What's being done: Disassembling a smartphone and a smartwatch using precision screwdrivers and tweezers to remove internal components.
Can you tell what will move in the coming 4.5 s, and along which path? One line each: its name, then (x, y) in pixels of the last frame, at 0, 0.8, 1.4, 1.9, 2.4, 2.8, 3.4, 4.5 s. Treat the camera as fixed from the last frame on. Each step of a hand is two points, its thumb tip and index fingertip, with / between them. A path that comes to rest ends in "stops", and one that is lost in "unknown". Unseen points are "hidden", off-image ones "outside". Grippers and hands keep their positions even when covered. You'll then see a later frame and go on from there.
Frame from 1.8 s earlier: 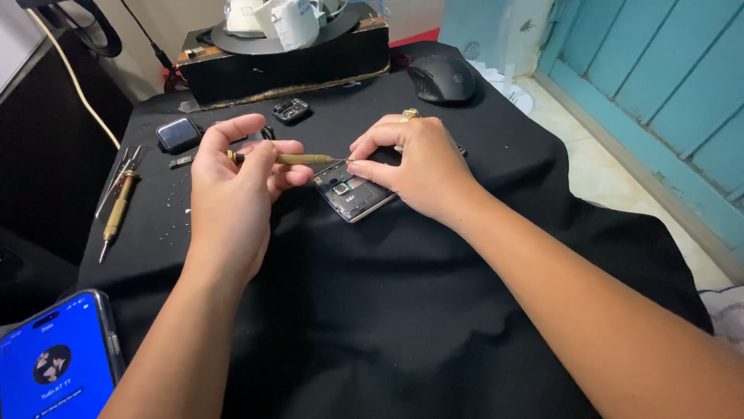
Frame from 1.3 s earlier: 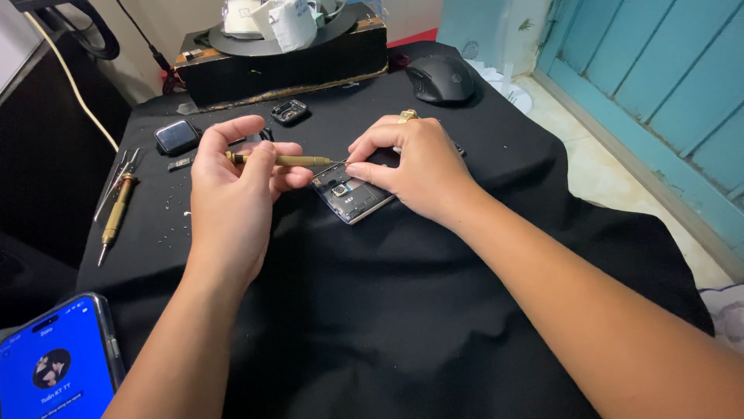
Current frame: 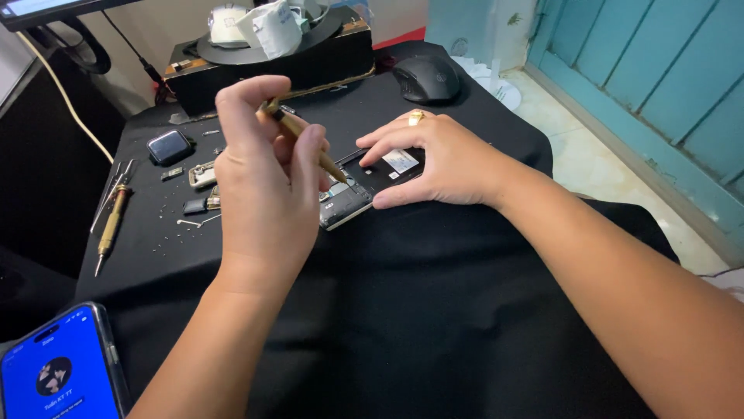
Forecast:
brass precision screwdriver with black collar: (312, 147) (352, 140) (364, 178) (365, 181) (354, 142) (318, 147) (264, 155) (286, 169)
left hand: (310, 132)/(286, 96) (359, 135)/(362, 104) (356, 129)/(375, 145) (351, 123)/(373, 144) (374, 136)/(382, 138) (348, 146)/(379, 137) (239, 146)/(253, 122) (264, 163)/(260, 140)
right hand: (375, 206)/(363, 172) (378, 205)/(366, 176) (375, 196)/(366, 176) (376, 196)/(369, 177) (376, 195)/(368, 181) (376, 195)/(367, 181) (377, 189)/(366, 164) (343, 172)/(343, 161)

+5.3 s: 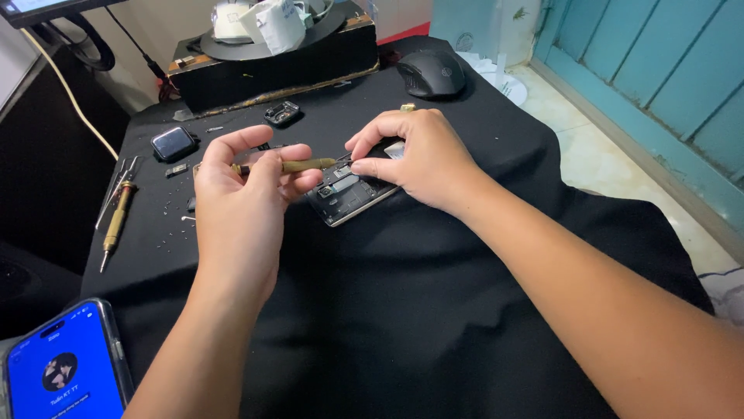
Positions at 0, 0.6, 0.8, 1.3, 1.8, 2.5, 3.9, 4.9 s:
smartphone with back cover removed: (370, 186) (370, 186) (370, 186) (370, 186) (363, 181) (363, 181) (387, 171) (357, 183)
brass precision screwdriver with black collar: (292, 165) (293, 165) (294, 165) (298, 160) (236, 170) (215, 194) (176, 213) (246, 185)
left hand: (272, 162)/(268, 135) (273, 158)/(268, 134) (275, 158)/(270, 134) (275, 148)/(276, 127) (205, 146)/(205, 131) (197, 179)/(168, 157) (137, 194)/(106, 173) (223, 150)/(175, 137)
right hand: (351, 169)/(356, 163) (351, 169)/(357, 163) (351, 169)/(357, 163) (352, 168)/(358, 161) (348, 177)/(345, 162) (357, 225)/(335, 162) (371, 197)/(413, 149) (355, 155)/(360, 129)

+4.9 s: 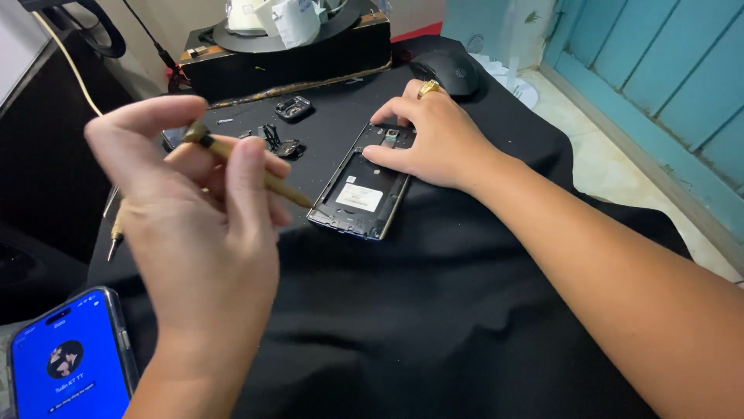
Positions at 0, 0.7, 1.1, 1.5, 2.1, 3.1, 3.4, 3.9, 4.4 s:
smartphone with back cover removed: (367, 180) (362, 182) (359, 186) (363, 196) (371, 205) stops
brass precision screwdriver with black collar: (265, 178) (240, 202) (217, 205) (233, 198) (314, 131) (352, 133) (353, 144) (363, 153) (363, 156)
left hand: (244, 141)/(199, 126) (224, 163)/(175, 150) (195, 168)/(143, 158) (205, 163)/(160, 152) (300, 89)/(276, 69) (345, 102)/(357, 77) (342, 100)/(368, 102) (350, 98)/(350, 128) (333, 102)/(374, 120)
right hand: (367, 152)/(373, 127) (370, 158)/(369, 124) (385, 168)/(383, 121) (388, 171)/(383, 126) (387, 174)/(376, 130) (373, 181)/(367, 143) (364, 182)/(363, 146) stops

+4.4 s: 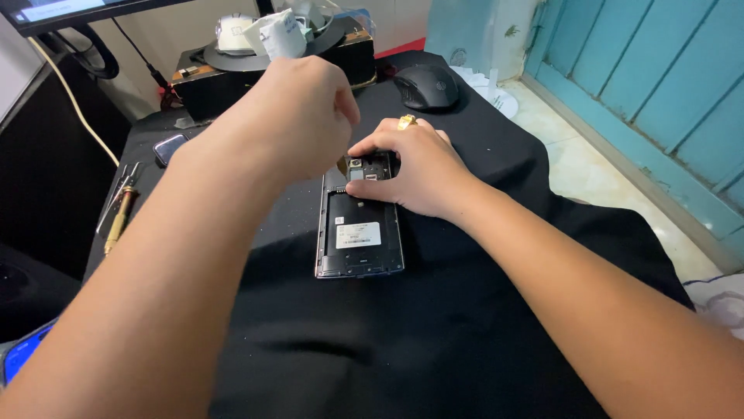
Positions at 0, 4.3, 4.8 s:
smartphone with back cover removed: (358, 213) (372, 116) (383, 134)
right hand: (347, 190)/(349, 158) (389, 77)/(419, 36) (395, 155)/(400, 113)

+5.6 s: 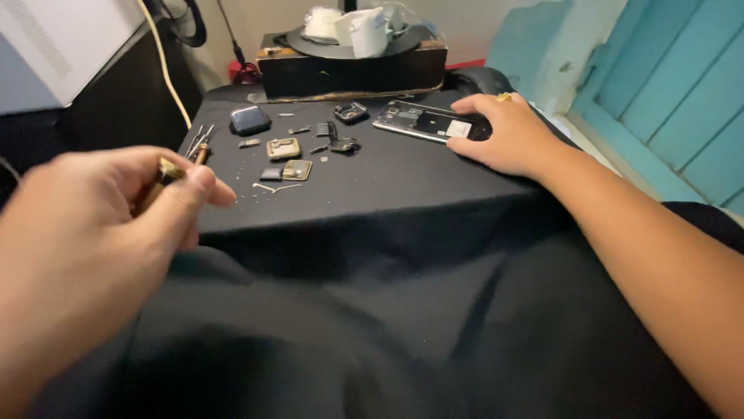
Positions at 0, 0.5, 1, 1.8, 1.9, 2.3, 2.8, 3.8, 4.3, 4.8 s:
smartphone with back cover removed: (435, 125) (432, 117) (397, 121) (389, 116) stops
brass precision screwdriver with black collar: (156, 189) (273, 310) (292, 325) (314, 222) (250, 165) (207, 151) hidden hidden hidden (238, 175)
black smartwatch casing: (351, 112) (351, 112) (351, 112) (385, 118) (396, 128) (394, 148) (393, 158) stops
black watch board with flex cables: (343, 144) (343, 144) (343, 144) (343, 144) (343, 144) (343, 144) (343, 144) (350, 137) (362, 132) (379, 127)
left hand: (203, 173)/(232, 212) (274, 237)/(299, 307) (346, 269)/(341, 332) (307, 235)/(325, 267) (244, 176)/(267, 188) (220, 157)/(206, 143) (247, 122)/(254, 123) (340, 141)/(342, 129) (318, 109)/(325, 110) (364, 114)/(346, 134)
right hand: (454, 143)/(453, 109) (456, 135)/(446, 106) (402, 131)/(397, 108) (379, 131)/(381, 120) (388, 144)/(392, 127) (390, 161)/(395, 134) (389, 171)/(391, 136) (394, 138)/(400, 136) unknown

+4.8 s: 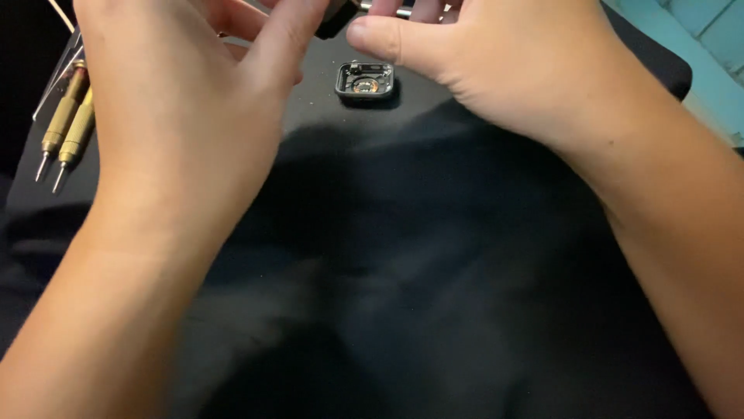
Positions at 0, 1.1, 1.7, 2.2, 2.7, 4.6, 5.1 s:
black watch board with flex cables: (336, 16) (271, 66) (312, 27) (347, 4) (350, 6) (366, 54) (364, 57)
metal tweezers: (59, 72) (59, 72) (59, 72) (59, 72) (59, 72) hidden (332, 97)
left hand: outside/(278, 35) (256, 65)/(228, 42) (349, 36)/(289, 67) (379, 18)/(356, 34) (349, 25)/(333, 0) (187, 29)/(160, 69) (329, 91)/(328, 98)
right hand: (358, 30)/(387, 27) (362, 105)/(356, 20) (365, 92)/(382, 42) (386, 20)/(406, 34) outside/(372, 9) (388, 55)/(395, 36) (384, 53)/(394, 43)

